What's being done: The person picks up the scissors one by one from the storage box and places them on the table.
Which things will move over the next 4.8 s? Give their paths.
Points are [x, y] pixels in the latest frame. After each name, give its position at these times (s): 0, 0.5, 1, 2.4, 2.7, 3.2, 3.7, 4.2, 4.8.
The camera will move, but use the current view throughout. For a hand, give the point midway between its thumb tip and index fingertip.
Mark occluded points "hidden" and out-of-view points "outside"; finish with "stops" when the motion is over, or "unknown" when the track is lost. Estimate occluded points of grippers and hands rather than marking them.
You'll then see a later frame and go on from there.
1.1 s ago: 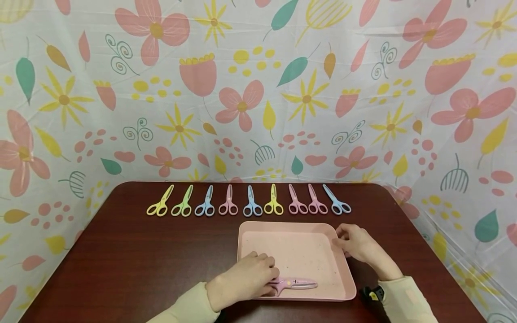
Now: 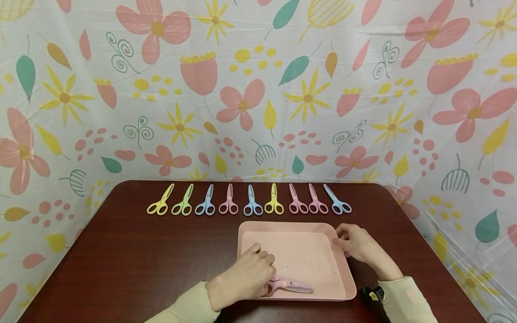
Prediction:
pink scissors: [286, 284] [282, 270] [263, 236] [202, 191] [190, 189] [183, 187] [171, 186] [160, 186] [150, 188]
left hand: [274, 279] [270, 268] [251, 241] [198, 205] [189, 202] [181, 200] [172, 199] [162, 200] [154, 201]

